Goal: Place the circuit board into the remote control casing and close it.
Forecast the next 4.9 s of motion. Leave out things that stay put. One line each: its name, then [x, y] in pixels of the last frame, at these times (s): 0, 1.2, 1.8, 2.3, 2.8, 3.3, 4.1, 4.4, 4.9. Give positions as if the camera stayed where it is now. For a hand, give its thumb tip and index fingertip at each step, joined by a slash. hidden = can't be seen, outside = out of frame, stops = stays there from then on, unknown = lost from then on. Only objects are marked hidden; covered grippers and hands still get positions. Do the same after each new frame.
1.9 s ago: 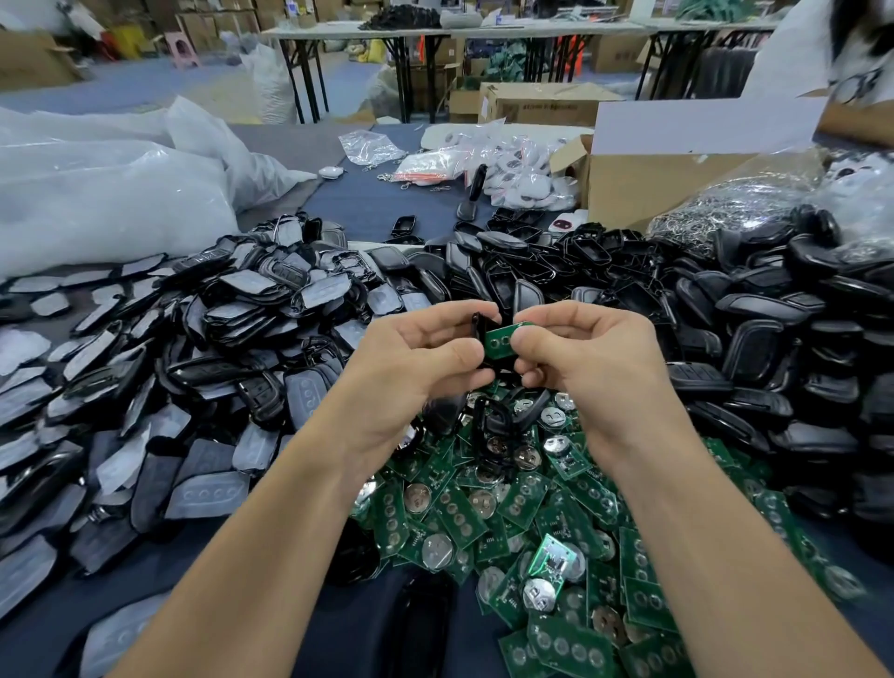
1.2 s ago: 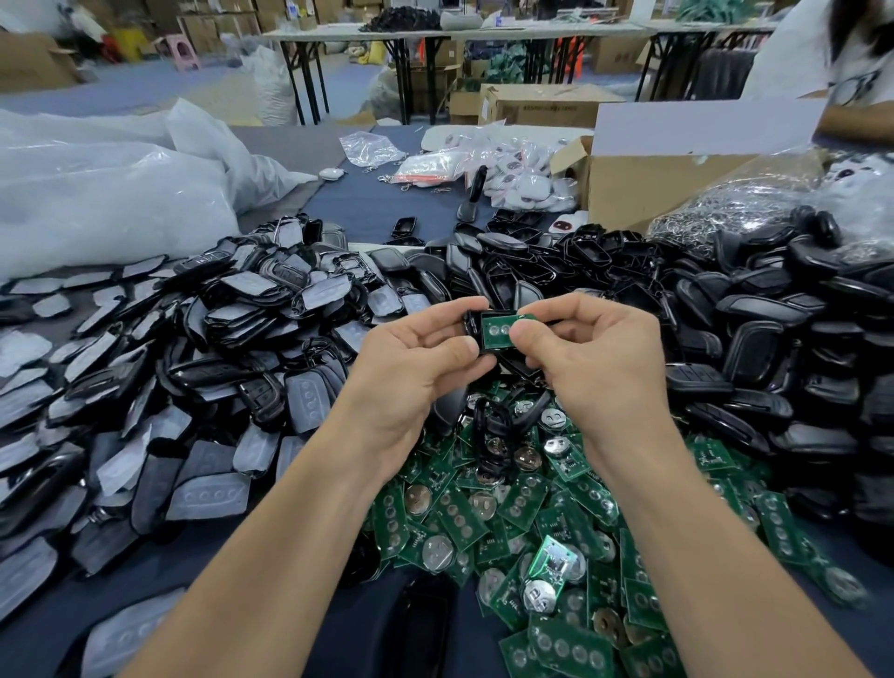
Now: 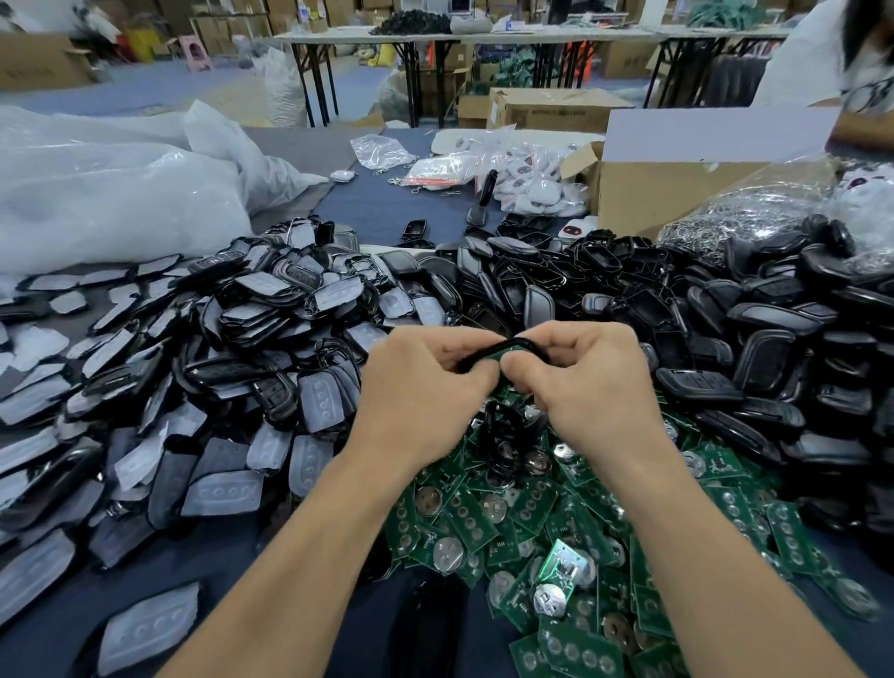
green circuit board: [500, 358] [276, 277] [453, 349] [468, 339] [466, 337] [459, 338] [470, 366] [473, 369] [475, 373]
black remote casing half: [500, 351] [276, 279] [452, 351] [467, 341] [464, 338] [457, 341] [470, 367] [473, 371] [481, 365]
black remote cover with gray button pad: hidden [368, 386] [516, 351] [523, 355] [514, 376] [511, 383] [518, 352] [507, 359] [493, 359]
left hand: [495, 362]/[523, 336] [288, 284]/[282, 281] [451, 331]/[450, 315] [494, 345]/[499, 310] [491, 360]/[502, 315] [471, 322]/[495, 318] [469, 335]/[477, 316] [469, 346]/[480, 320] [479, 356]/[490, 330]
right hand: [503, 356]/[501, 354] [368, 381]/[364, 349] [512, 357]/[525, 347] [521, 362]/[533, 349] [536, 349]/[492, 365] [523, 369]/[468, 366] [530, 350]/[509, 325] [515, 362]/[496, 335] [490, 386]/[496, 343]

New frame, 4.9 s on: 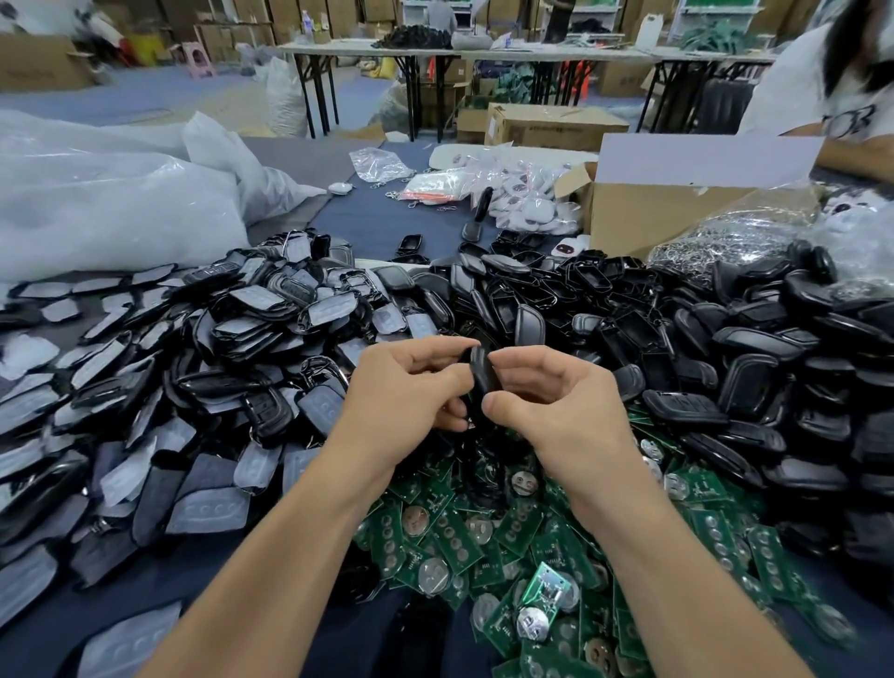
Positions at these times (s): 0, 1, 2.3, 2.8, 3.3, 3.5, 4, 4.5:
green circuit board: [466, 391] [470, 401] [473, 412] [470, 388] [461, 375] hidden hidden hidden
black remote casing half: [472, 383] [468, 403] [473, 415] [470, 390] [460, 379] [462, 376] [487, 372] [492, 373]
black remote cover with gray button pad: [483, 377] [533, 346] [490, 348] [518, 352] [476, 361] [471, 367] [493, 367] [497, 367]
left hand: [470, 373]/[482, 348] [465, 373]/[477, 319] [472, 378]/[480, 364] [461, 351]/[476, 342] [447, 343]/[454, 336] [450, 344]/[455, 334] [477, 388]/[484, 336] [488, 387]/[491, 336]
right hand: [480, 404]/[487, 361] [546, 354]/[522, 322] [499, 366]/[499, 321] [531, 353]/[499, 341] [472, 380]/[479, 354] [465, 389]/[479, 356] [482, 393]/[495, 352] [481, 399]/[492, 351]

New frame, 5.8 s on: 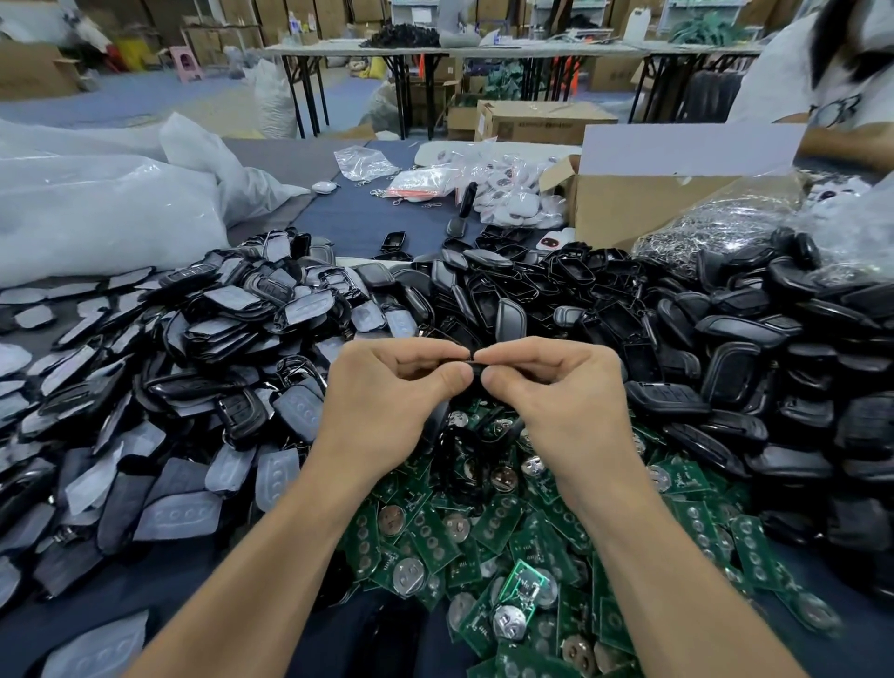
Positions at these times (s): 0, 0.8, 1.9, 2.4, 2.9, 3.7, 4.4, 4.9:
black remote casing half: [476, 372] [470, 366] [441, 373] hidden hidden hidden hidden hidden
black remote cover with gray button pad: [476, 365] [470, 360] [444, 371] hidden hidden hidden hidden hidden
black remote casing half: hidden hidden hidden [507, 375] [489, 375] [406, 349] [437, 372] [453, 375]
green circuit board: hidden hidden hidden hidden hidden [503, 376] [479, 359] [484, 357]
left hand: [471, 365]/[470, 343] [466, 351]/[474, 336] [430, 319]/[468, 349] [391, 312]/[425, 315] [484, 396]/[501, 326] [388, 311]/[428, 328] [422, 341]/[451, 325] [446, 340]/[457, 327]
right hand: [482, 374]/[476, 356] [474, 371]/[460, 349] [444, 382]/[434, 380] [495, 389]/[494, 356] [502, 339]/[472, 365] [513, 373]/[525, 382] [480, 364]/[476, 351] [489, 362]/[495, 341]

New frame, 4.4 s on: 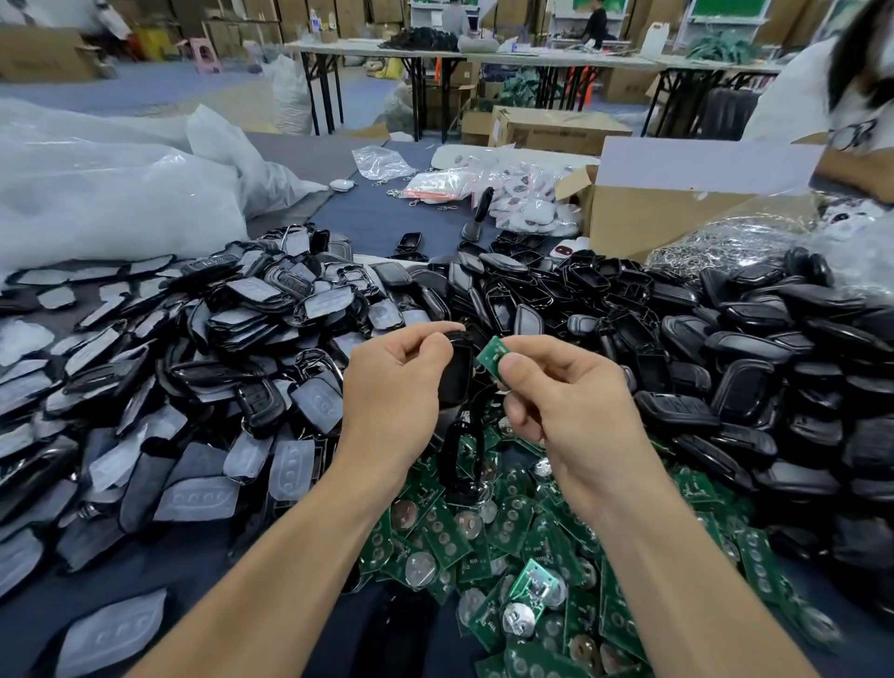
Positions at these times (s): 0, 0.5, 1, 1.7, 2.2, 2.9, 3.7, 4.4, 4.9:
black remote casing half: [454, 370] [470, 374] [471, 355] [473, 356] [472, 355] [478, 365] [484, 361] [473, 359] [467, 368]
green circuit board: [496, 359] [501, 357] [492, 367] [478, 364] [477, 361] [485, 370] [490, 365] [479, 359] [473, 369]
left hand: [441, 339]/[470, 325] [465, 340]/[476, 327] [454, 354]/[464, 346] [448, 346]/[458, 328] [451, 346]/[459, 332] [483, 364]/[473, 342] [487, 379]/[482, 340] [470, 371]/[466, 343] [468, 367]/[458, 345]
right hand: [497, 364]/[494, 351] [506, 363]/[514, 343] [499, 362]/[505, 361] [487, 365]/[497, 374] [490, 362]/[495, 370] [491, 367]/[501, 383] [500, 367]/[512, 385] [489, 358]/[502, 378] [480, 371]/[482, 397]

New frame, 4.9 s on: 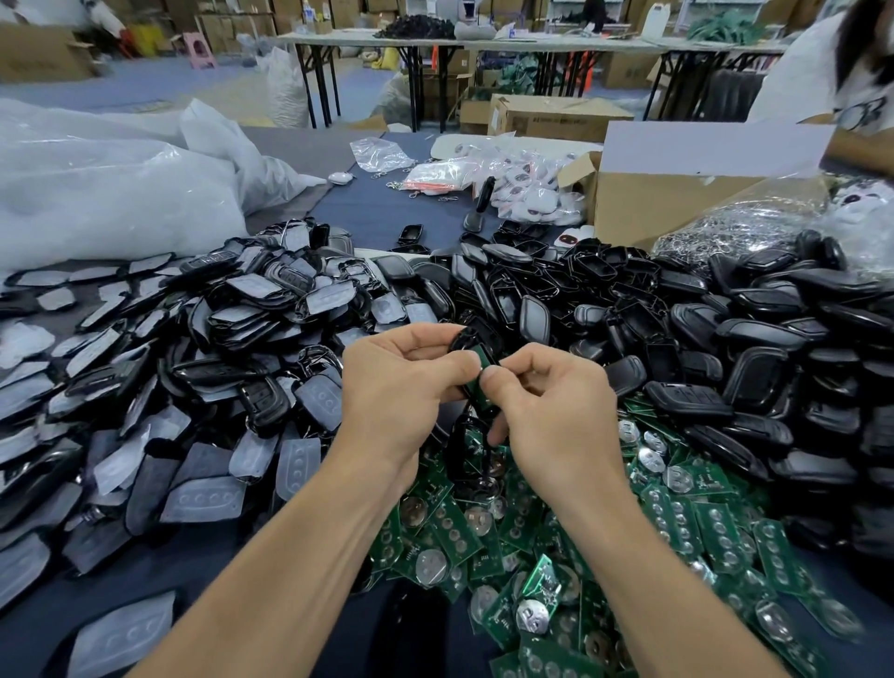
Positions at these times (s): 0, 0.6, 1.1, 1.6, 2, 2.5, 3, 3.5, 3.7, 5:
black remote casing half: [474, 362] [463, 355] [323, 300] [288, 294] [307, 298] [434, 360] [450, 357] [476, 389] [477, 389] [416, 336]
green circuit board: [479, 363] [465, 366] [332, 307] [298, 299] [317, 303] [440, 372] hidden hidden hidden [430, 347]
black remote cover with gray button pad: hidden hidden [373, 422] [359, 430] [376, 424] [478, 342] [492, 347] [497, 341] [500, 339] [473, 345]
left hand: [474, 361]/[463, 339] [463, 344]/[476, 332] [322, 284]/[326, 282] [287, 278]/[287, 278] [308, 287]/[304, 283] [438, 344]/[445, 304] [453, 351]/[480, 323] [474, 370]/[486, 351] [479, 362]/[490, 355] [427, 311]/[379, 291]
right hand: [486, 365]/[489, 392] [468, 365]/[463, 354] [404, 397]/[386, 390] [361, 376]/[354, 365] [391, 404]/[381, 395] [488, 354]/[505, 343] [511, 323]/[497, 347] [501, 349]/[501, 338] [505, 345]/[505, 335] [467, 359]/[463, 325]

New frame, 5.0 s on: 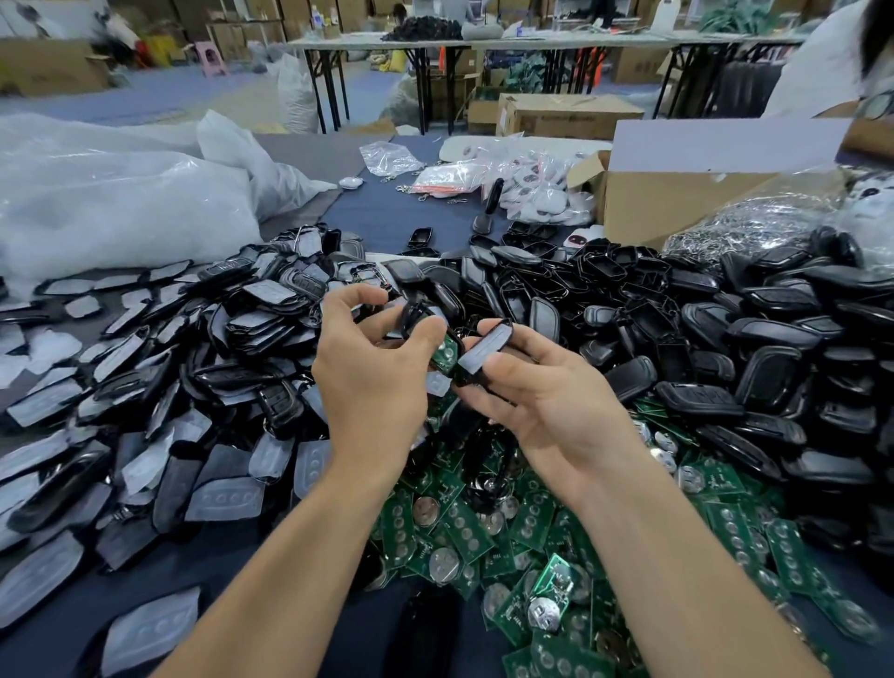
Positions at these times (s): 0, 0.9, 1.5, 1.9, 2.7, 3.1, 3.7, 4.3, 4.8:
black remote casing half: [427, 340] [481, 353] [478, 353] [488, 362] [477, 357] [482, 358] [494, 365] [497, 352] [500, 352]
green circuit board: [441, 351] [479, 350] hidden hidden hidden hidden hidden hidden hidden
black remote cover with gray button pad: [483, 348] [496, 349] [489, 351] [497, 360] [482, 354] [487, 355] [497, 360] [501, 345] [503, 345]
left hand: [438, 315]/[391, 297] [474, 369]/[488, 341] [478, 369]/[488, 315] [478, 373]/[480, 320] [473, 369]/[481, 321] [480, 365]/[489, 317] [476, 341]/[484, 329] [481, 336]/[490, 319] [480, 344]/[485, 313]
right hand: [477, 362]/[473, 329] [482, 379]/[477, 333] [493, 377]/[475, 318] [493, 382]/[477, 320] [482, 385]/[468, 336] [476, 382]/[474, 327] [477, 376]/[478, 320] [493, 357]/[491, 328] [495, 366]/[498, 330]

